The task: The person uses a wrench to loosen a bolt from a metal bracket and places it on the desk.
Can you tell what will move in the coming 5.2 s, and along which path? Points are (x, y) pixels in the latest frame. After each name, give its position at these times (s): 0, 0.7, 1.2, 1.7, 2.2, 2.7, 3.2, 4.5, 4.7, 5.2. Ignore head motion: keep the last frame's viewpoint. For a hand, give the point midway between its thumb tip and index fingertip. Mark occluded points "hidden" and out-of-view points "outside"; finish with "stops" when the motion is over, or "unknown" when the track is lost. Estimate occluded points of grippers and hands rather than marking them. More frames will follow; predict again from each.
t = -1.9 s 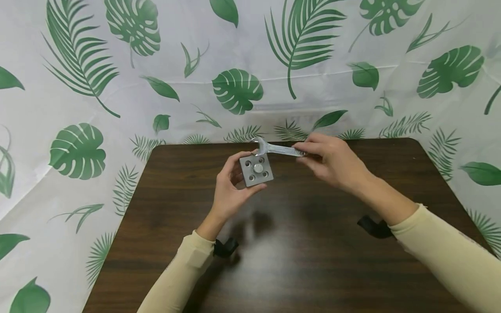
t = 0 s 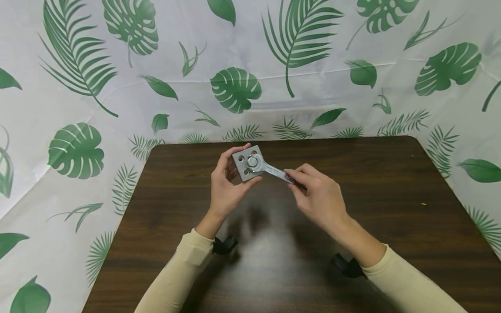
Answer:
silver combination wrench: (296, 183) (294, 145) (277, 128) (270, 117) (304, 138) (289, 208) (272, 219) (292, 181) (297, 163) (289, 136)
square metal bracket with holes: (250, 163) (258, 171) (266, 176) (265, 175) (255, 167) (251, 163) (251, 163) (247, 163) (252, 166) (259, 171)
silver hex bolt: (252, 162) (260, 169) (269, 175) (267, 174) (257, 166) (254, 160) (254, 161) (250, 161) (254, 164) (262, 169)
left hand: (255, 164) (263, 171) (270, 175) (269, 174) (260, 168) (256, 163) (254, 162) (253, 164) (256, 166) (264, 170)
right hand: (288, 178) (293, 146) (278, 132) (270, 122) (297, 142) (283, 198) (268, 208) (283, 178) (288, 164) (286, 139)

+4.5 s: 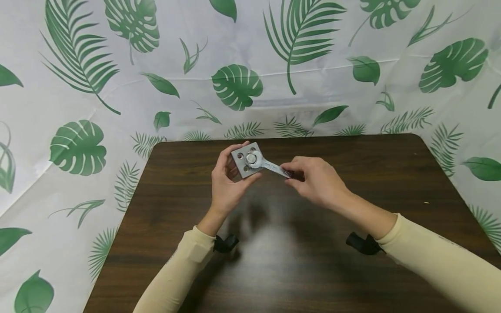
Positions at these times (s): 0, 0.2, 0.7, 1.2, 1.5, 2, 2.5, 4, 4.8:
silver combination wrench: (294, 178) (298, 161) (290, 133) (278, 120) (278, 112) (306, 140) (294, 205) (271, 215) (303, 173)
square metal bracket with holes: (248, 160) (252, 163) (260, 168) (265, 172) (264, 171) (255, 164) stops
silver hex bolt: (250, 158) (255, 161) (262, 166) (267, 171) (267, 170) (257, 163) stops
left hand: (254, 161) (256, 163) (264, 168) (269, 172) (268, 170) (260, 164) stops
right hand: (284, 175) (289, 161) (287, 136) (274, 131) (274, 125) (296, 143) (285, 194) (268, 201) (288, 171)

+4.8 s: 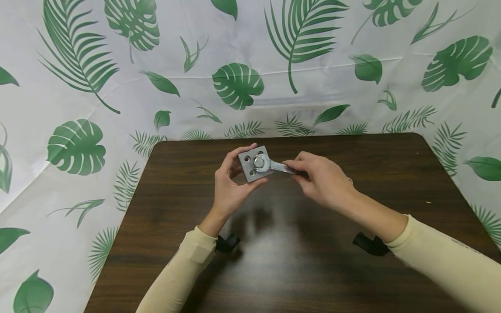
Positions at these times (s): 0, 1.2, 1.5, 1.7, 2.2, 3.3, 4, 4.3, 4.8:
silver combination wrench: (305, 173) (282, 116) (293, 116) (301, 129) (312, 129) (319, 116) (294, 203) (281, 214) (286, 215)
square metal bracket with holes: (255, 164) (267, 171) (262, 169) (260, 167) (263, 169) (268, 173) (254, 162) stops
silver hex bolt: (258, 163) (270, 170) (266, 168) (264, 165) (268, 168) (272, 172) (257, 159) (256, 159) (253, 158)
left hand: (261, 165) (271, 170) (267, 169) (265, 167) (268, 169) (272, 173) (259, 162) (257, 161) (255, 160)
right hand: (290, 171) (279, 131) (284, 127) (294, 135) (300, 133) (303, 121) (283, 191) (274, 199) (281, 203)

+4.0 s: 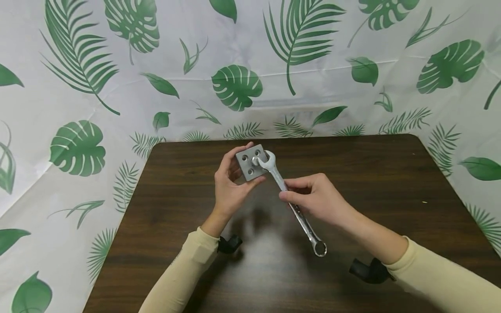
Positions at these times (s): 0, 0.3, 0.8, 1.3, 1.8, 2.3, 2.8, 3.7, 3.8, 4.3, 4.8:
silver combination wrench: (293, 203) (280, 214) (285, 215) (301, 214) (307, 218) (313, 217) stops
right hand: (282, 191) (273, 199) (279, 203) (300, 199) (306, 203) (314, 203) (315, 202) (302, 184) (296, 178) (263, 160) (263, 165)

